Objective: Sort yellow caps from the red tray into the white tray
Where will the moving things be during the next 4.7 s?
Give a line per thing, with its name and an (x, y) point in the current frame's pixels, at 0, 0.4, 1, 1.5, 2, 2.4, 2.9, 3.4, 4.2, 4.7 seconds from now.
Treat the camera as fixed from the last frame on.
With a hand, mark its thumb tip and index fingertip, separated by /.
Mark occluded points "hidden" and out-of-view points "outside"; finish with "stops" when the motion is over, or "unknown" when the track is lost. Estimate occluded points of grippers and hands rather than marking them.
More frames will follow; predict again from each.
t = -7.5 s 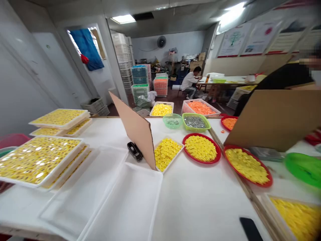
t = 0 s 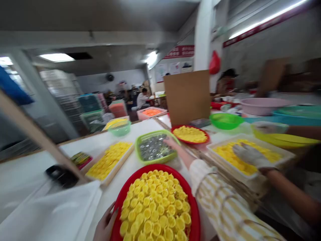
red round tray of yellow caps: (156, 209) (159, 223) (159, 221) (158, 216) stops
yellow round cap: hidden hidden hidden outside (139, 239) (147, 223) (156, 226) (155, 226) (154, 240) (157, 240)
handful of clear plastic lids: hidden (158, 163) (157, 193) (159, 189) stops
left hand: (115, 207)/(116, 204) (117, 222)/(120, 214) outside outside outside/(140, 234) (151, 229)/(146, 219) (160, 231)/(157, 217) (157, 230)/(162, 219) (150, 239)/outside outside
right hand: (159, 140)/(161, 138) (153, 167)/(155, 166) (156, 191)/(158, 185) (158, 195)/(168, 192) (168, 182)/(168, 187) (162, 190)/(164, 192) (155, 201)/(152, 195) (156, 213)/(149, 209) outside/(148, 235) (160, 240)/(156, 239)

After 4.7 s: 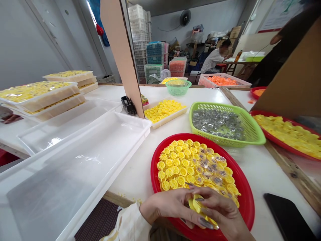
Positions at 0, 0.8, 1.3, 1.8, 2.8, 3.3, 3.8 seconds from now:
yellow round cap: (198, 203) (197, 208) (133, 127) (131, 140) stops
yellow round cap: hidden hidden hidden hidden (162, 174) (160, 173) (179, 177)
left hand: (204, 225)/(210, 221) (208, 211)/(213, 221) (133, 119)/(133, 120) (138, 125)/(137, 124) (163, 176)/(160, 174) (161, 175)/(161, 172) (182, 183)/(181, 172)
right hand: (204, 208)/(203, 205) (203, 216)/(202, 187) (215, 184)/(210, 172) (208, 188)/(197, 183) (212, 190)/(210, 184) (212, 189)/(209, 184) (215, 185)/(213, 180)

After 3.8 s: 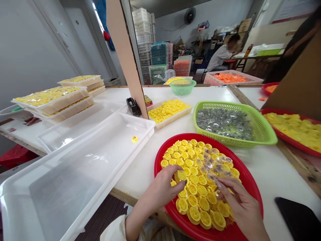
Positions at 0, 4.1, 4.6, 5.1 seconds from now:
yellow round cap: (182, 176) hidden hidden (195, 175)

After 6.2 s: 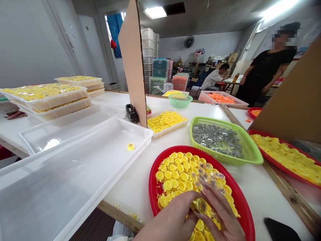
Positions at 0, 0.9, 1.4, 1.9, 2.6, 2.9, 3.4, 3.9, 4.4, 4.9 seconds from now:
yellow round cap: (199, 206) (185, 190) (135, 122) (137, 140) stops
yellow round cap: hidden hidden (164, 202) (164, 202) (164, 202) (161, 198) (183, 194) (183, 193) (185, 196) (187, 197)
left hand: (195, 218)/(207, 201) (192, 193)/(189, 183) (136, 118)/(138, 120) (141, 131)/(137, 130) (165, 211)/(167, 196) (163, 206)/(165, 195) (188, 206)/(186, 192) (187, 200)/(183, 189) (189, 202)/(184, 191) (188, 207)/(185, 195)
right hand: (203, 211)/(202, 193) (193, 210)/(194, 188) (222, 202)/(220, 188) (209, 201)/(211, 189) (208, 200)/(212, 192) (214, 201)/(215, 193) (215, 205)/(216, 196) (220, 204)/(217, 197) (203, 203)/(211, 201) (207, 201)/(206, 196)

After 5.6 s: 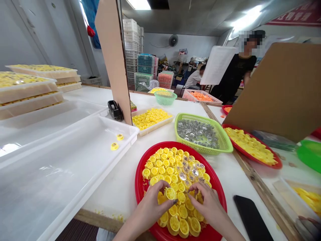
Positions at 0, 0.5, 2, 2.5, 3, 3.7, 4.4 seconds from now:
yellow round cap: (171, 193) (175, 196) (184, 203) (169, 176) (110, 140) (113, 141) (113, 141)
left hand: (173, 201)/(169, 189) (181, 205)/(175, 192) (191, 222)/(185, 199) (173, 176)/(171, 171) (117, 120)/(116, 121) (141, 175)/(144, 169) (151, 180)/(152, 173)
right hand: (191, 194)/(191, 194) (192, 194)/(190, 189) (192, 212)/(187, 195) (187, 205)/(190, 184) (205, 195)/(205, 181) (188, 182)/(182, 178) (200, 184)/(198, 178)

